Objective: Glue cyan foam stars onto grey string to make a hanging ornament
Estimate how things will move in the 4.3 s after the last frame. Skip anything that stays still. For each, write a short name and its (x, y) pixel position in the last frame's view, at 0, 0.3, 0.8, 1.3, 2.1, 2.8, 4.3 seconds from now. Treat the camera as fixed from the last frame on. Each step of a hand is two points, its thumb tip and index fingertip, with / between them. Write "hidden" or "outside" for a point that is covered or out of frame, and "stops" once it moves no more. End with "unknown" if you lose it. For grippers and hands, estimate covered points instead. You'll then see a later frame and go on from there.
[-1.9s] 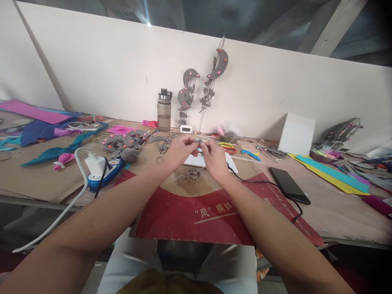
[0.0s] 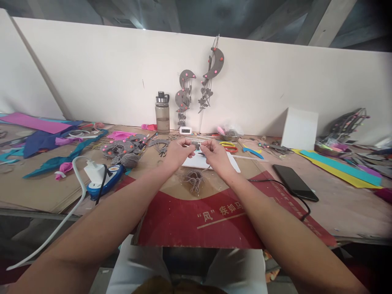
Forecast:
small grey foam star: (197, 146) (198, 147) (201, 147) (199, 148) (201, 147) (199, 148) (172, 141)
tangled grey string: (194, 180) (194, 180) (194, 179) (193, 180) (194, 180) (193, 180) (180, 164)
left hand: (195, 148)/(194, 149) (198, 146)/(195, 148) (200, 144)/(200, 148) (199, 149)/(196, 151) (200, 148)/(198, 149) (200, 149)/(198, 151) (172, 142)/(171, 143)
right hand: (201, 146)/(202, 147) (200, 146)/(200, 148) (204, 145)/(206, 149) (204, 148)/(204, 146) (203, 147)/(205, 149) (203, 149)/(203, 152) (190, 170)/(188, 175)

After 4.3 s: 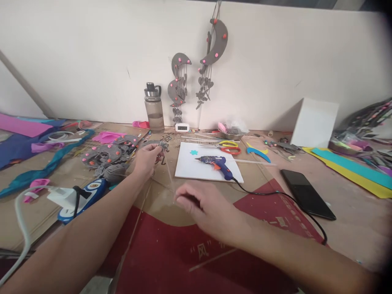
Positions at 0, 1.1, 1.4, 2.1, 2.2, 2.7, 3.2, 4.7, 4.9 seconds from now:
small grey foam star: (164, 146) (173, 144) (173, 143) (189, 153) (188, 154) (184, 155) (186, 156) (177, 150) (174, 147)
tangled grey string: (171, 180) (189, 193) stops
left hand: (163, 149)/(162, 149) (171, 145)/(170, 147) (172, 145)/(171, 147) (187, 155)/(187, 158) (187, 156)/(187, 159) (184, 155)/(182, 159) (184, 153)/(184, 159) (175, 145)/(174, 151) (172, 144)/(171, 149)
right hand: (179, 199)/(176, 205) (193, 179)/(197, 175) (194, 160)/(196, 153) (192, 155)/(194, 160) (191, 157)/(193, 162) (186, 159)/(187, 158) (187, 157)/(191, 161) unknown

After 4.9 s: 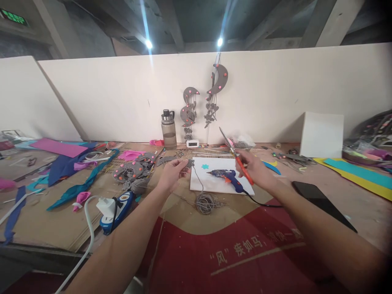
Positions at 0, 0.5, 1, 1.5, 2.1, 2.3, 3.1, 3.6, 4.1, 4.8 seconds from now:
red and yellow handled scissors: (236, 158) (223, 175) (221, 176) (221, 174) (221, 175) stops
right hand: (236, 166)/(231, 153) (228, 178)/(222, 168) (233, 179)/(221, 170) (230, 180)/(220, 168) (231, 179)/(220, 169) (231, 179)/(220, 169) (230, 181)/(219, 170) (227, 183)/(218, 171) (229, 182)/(218, 170) (226, 185)/(218, 171)

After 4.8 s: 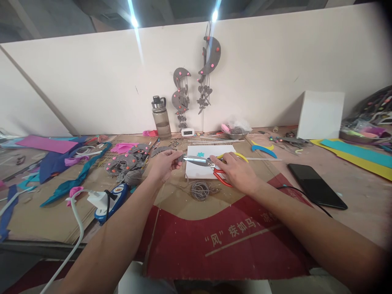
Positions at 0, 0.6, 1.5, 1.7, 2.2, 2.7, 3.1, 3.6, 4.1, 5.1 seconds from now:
small grey foam star: (183, 157) (183, 156) (182, 156) (182, 156) (182, 156) (183, 156) (183, 157) (183, 158) (179, 154) (183, 149)
red and yellow handled scissors: (213, 163) (213, 164) (212, 164) (212, 163) (212, 162) (212, 163) (212, 164) (213, 164) (211, 168) (213, 193)
right hand: (221, 171)/(212, 158) (222, 170)/(212, 158) (222, 170)/(212, 158) (222, 170)/(211, 157) (221, 170)/(211, 157) (221, 169)/(212, 157) (220, 171)/(212, 159) (221, 171)/(212, 159) (218, 172)/(210, 162) (224, 165)/(225, 163)

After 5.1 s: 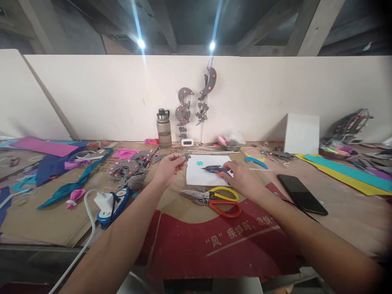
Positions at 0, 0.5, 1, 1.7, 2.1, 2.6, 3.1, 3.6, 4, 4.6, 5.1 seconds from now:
small grey foam star: (187, 156) (181, 153) (178, 154) (174, 156) (187, 157) (190, 159) stops
blue hot glue gun: (217, 170) (217, 169) (220, 160) (214, 165) (220, 160) (218, 163) (216, 163) stops
left hand: (186, 158)/(184, 159) (181, 155)/(177, 155) (178, 156)/(174, 155) (175, 156)/(175, 158) (187, 160)/(184, 161) (189, 162)/(189, 162) stops
right hand: (223, 172)/(223, 171) (219, 175)/(224, 176) (221, 171)/(220, 166) (215, 176)/(214, 170) (217, 171)/(219, 167) (214, 175)/(214, 169) unknown

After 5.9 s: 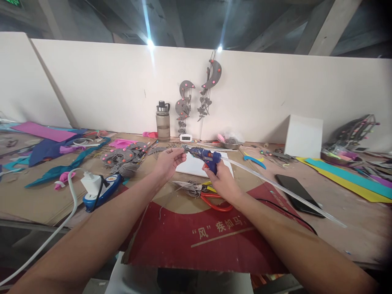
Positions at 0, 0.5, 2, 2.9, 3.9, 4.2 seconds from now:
blue hot glue gun: (207, 156) (207, 155) (207, 157) (217, 149) (210, 163) (209, 164)
right hand: (206, 167)/(206, 163) (206, 168)/(207, 164) (206, 168)/(206, 164) (215, 160)/(215, 160) (213, 164)/(209, 165) (212, 164)/(208, 169)

